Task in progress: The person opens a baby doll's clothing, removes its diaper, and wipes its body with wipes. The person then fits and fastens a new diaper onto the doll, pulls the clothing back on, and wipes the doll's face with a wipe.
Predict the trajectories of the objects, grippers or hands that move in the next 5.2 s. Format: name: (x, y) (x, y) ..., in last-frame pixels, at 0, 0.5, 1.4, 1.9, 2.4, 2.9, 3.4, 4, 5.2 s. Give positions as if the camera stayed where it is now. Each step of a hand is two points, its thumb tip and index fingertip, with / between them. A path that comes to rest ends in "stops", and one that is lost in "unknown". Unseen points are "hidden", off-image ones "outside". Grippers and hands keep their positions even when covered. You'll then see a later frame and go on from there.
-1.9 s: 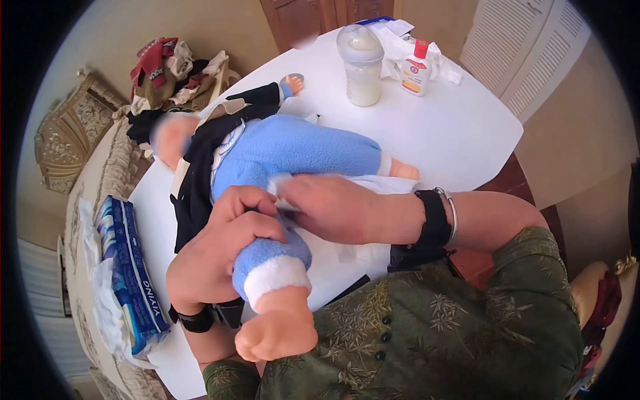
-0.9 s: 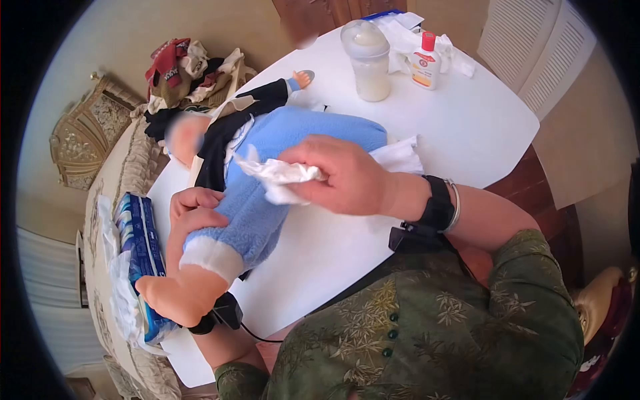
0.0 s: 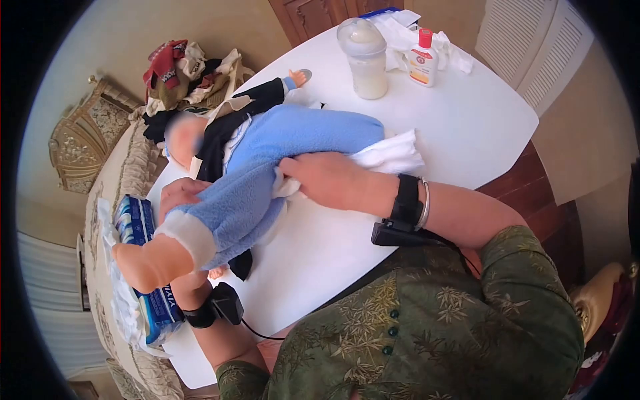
baby doll in blue pants and black jacket: (252, 150) (251, 150) (261, 147) (268, 139) (279, 129) (263, 134) (264, 137) (265, 137) (263, 142)
crumpled white wipe: (285, 185) (283, 192) (375, 184) (376, 186) (374, 179) (291, 103) (314, 115) (302, 138) hidden
white diaper: (385, 155) (385, 155) (385, 155) (385, 155) (385, 155) (385, 155) (385, 155) (385, 155) (413, 193)
left hand: (220, 227)/(204, 194) (221, 217)/(205, 191) (330, 242)/(351, 213) (372, 159)/(402, 137) (285, 62)/(270, 35) (275, 67)/(252, 42) (335, 70)/(310, 52) (329, 80)/(317, 54) (333, 212)/(381, 158)
right hand: (292, 188)/(282, 174) (293, 194)/(281, 182) (390, 177)/(380, 171) (388, 197)/(381, 192) (397, 183)/(389, 182) (315, 114)/(298, 97) (323, 121)/(324, 105) (321, 145)/(323, 132) (377, 174)/(373, 162)

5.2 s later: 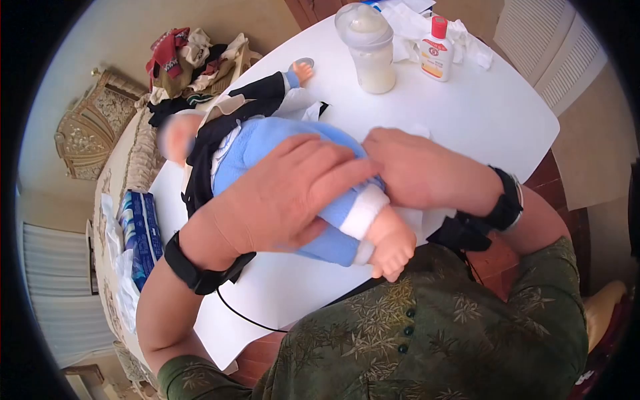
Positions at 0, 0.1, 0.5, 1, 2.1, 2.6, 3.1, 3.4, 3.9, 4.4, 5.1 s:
baby doll in blue pants and black jacket: (242, 158) (242, 162) (243, 164) (243, 165) (258, 165) (255, 162) (248, 160) (243, 157) (240, 162) (231, 164) (243, 170)
crumpled white wipe: hidden hidden hidden hidden hidden hidden (368, 138) (292, 160) (301, 169) (276, 215) (301, 187)
white diaper: (410, 215) (404, 231) hidden hidden (425, 133) (470, 112) (462, 114) stops
left hand: (320, 231)/(374, 177) (325, 264)/(380, 209) (378, 257)/(420, 252) (389, 244)/(441, 268) (249, 181)/(204, 73) (224, 184)/(84, 79) (219, 174)/(132, 54) (208, 163)/(88, 64) (215, 166)/(95, 54) (175, 164)/(73, 77) (196, 184)/(97, 75)
right hand: (375, 186)/(372, 171) (380, 198)/(377, 178) (387, 207)/(388, 183) (383, 203)/(384, 186) (493, 150)/(487, 135) (544, 97)/(538, 82) (388, 137)/(391, 143) (299, 180)/(306, 181) (320, 178)/(324, 186) (287, 223)/(282, 224) (315, 187)/(326, 188)

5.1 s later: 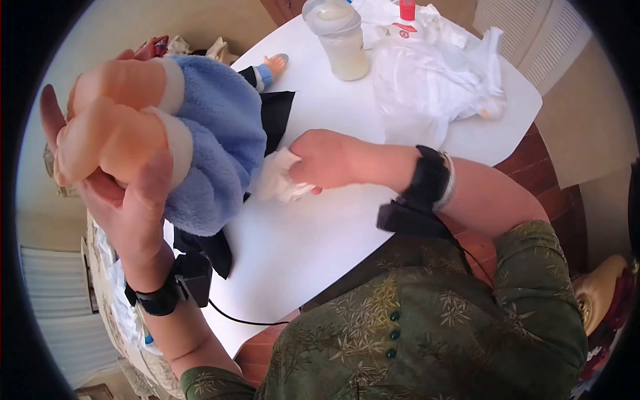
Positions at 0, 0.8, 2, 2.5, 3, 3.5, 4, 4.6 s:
baby doll in blue pants and black jacket: (210, 145) (214, 146) (214, 160) (211, 164) (207, 168) (205, 169) (200, 174) (190, 190)
crumpled white wipe: (280, 176) (287, 143) (348, 93) (281, 164) (316, 156) (332, 92) (288, 93) (277, 191)
left hand: (161, 153)/(83, 72) (185, 168)/(78, 83) (345, 266)/(376, 248) (319, 278)/(329, 240) (319, 308)/(319, 255) (325, 291)/(319, 252) (309, 273)/(278, 228) (288, 290)/(253, 245)
right hand: (294, 174)/(306, 175) (299, 146)/(307, 150) (354, 89)/(343, 99) (297, 162)/(287, 159) (346, 151)/(329, 149) (341, 98)/(333, 81) (295, 103)/(285, 93) (292, 195)/(283, 190)

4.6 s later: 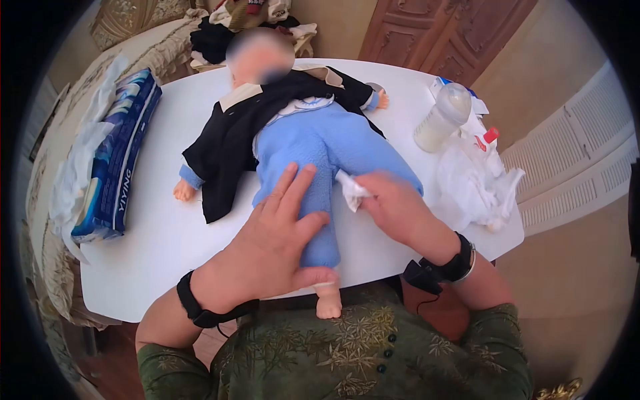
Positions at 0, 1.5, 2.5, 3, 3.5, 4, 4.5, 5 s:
baby doll in blue pants and black jacket: (298, 128) (295, 135) (292, 137) stops
crumpled white wipe: (352, 189) (333, 243) (341, 189) (390, 218) (403, 203) (360, 165) (356, 146) (365, 146)
left hand: (323, 275)/(324, 219) (296, 267)/(312, 224) unknown
right hand: (362, 200)/(358, 191) (352, 232)/(335, 221) (354, 213)/(352, 207) (401, 235)/(402, 231) (411, 229)/(410, 227) (371, 178)/(361, 166) (359, 159)/(351, 139) (376, 154)/(364, 144)

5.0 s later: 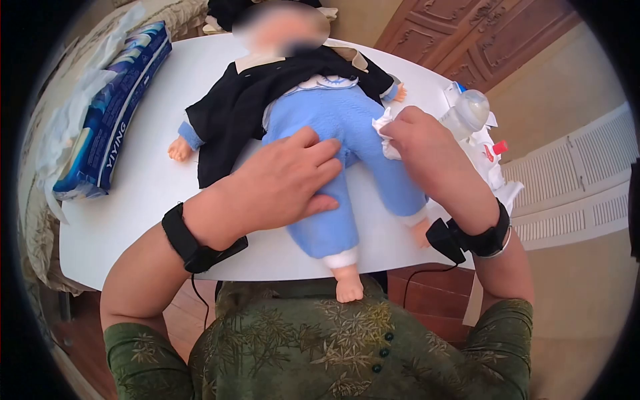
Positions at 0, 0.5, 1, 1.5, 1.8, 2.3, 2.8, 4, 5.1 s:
baby doll in blue pants and black jacket: (313, 110) (312, 110) (314, 110) (315, 110) (314, 112) (314, 112) (313, 113) (317, 112) (344, 117)
crumpled white wipe: (387, 133) (391, 153) (343, 192) (346, 196) (361, 230) (378, 236) (374, 261) (413, 221) (551, 205)
left hand: (325, 205)/(330, 170) (323, 205)/(331, 171) (312, 211)/(317, 180) (310, 208)/(314, 181) (311, 207)/(313, 181) (311, 207)/(314, 180) (310, 206)/(317, 180) (314, 204)/(327, 178) (332, 259)/(369, 231)
right hand: (397, 143)/(386, 131) (404, 167)/(393, 155) (348, 199)/(334, 185) (346, 196)/(336, 182) (367, 237)/(354, 220) (378, 234)/(368, 213) (377, 253)/(362, 240) (417, 242)/(413, 234) (549, 201)/(547, 184)

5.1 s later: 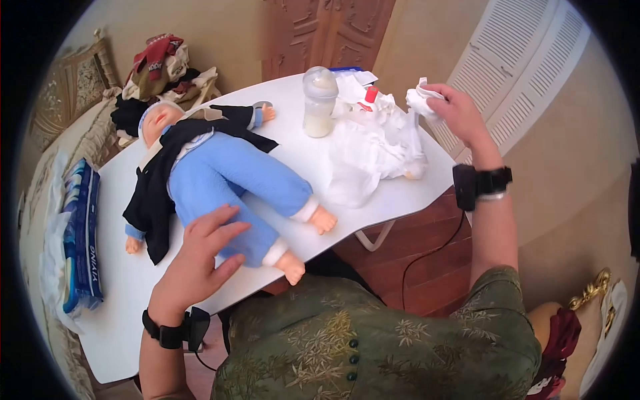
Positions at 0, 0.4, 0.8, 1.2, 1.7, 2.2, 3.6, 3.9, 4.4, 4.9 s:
crumpled white wipe: (423, 101) (397, 102) (403, 112) (403, 112) (403, 112) hidden hidden hidden hidden hidden
white diaper: (375, 155) (375, 155) (368, 156) (375, 164) (353, 154) (350, 150) (351, 157) (352, 161) (349, 172) (353, 178)
white lotion bottle with red cap: (365, 107) (365, 107) (365, 107) (365, 107) (365, 107) (355, 103) (338, 84) stops
left hand: (236, 264)/(245, 229) (227, 266)/(205, 219) (219, 263)/(213, 228) (334, 227)/(340, 198) (349, 179)/(334, 173) (334, 235)/(339, 199) (322, 237)/(330, 203) (317, 234)/(326, 207) (312, 211)/(311, 205) (343, 195)/(348, 178)
right hand: (429, 100)/(421, 88) (400, 103)/(398, 100) (387, 145)/(389, 141) (380, 153)/(385, 154) (371, 151)/(373, 151) (350, 107)/(358, 100) (385, 137)/(386, 130) (388, 102)/(388, 97) (375, 172)/(387, 164) (385, 175)/(386, 168)

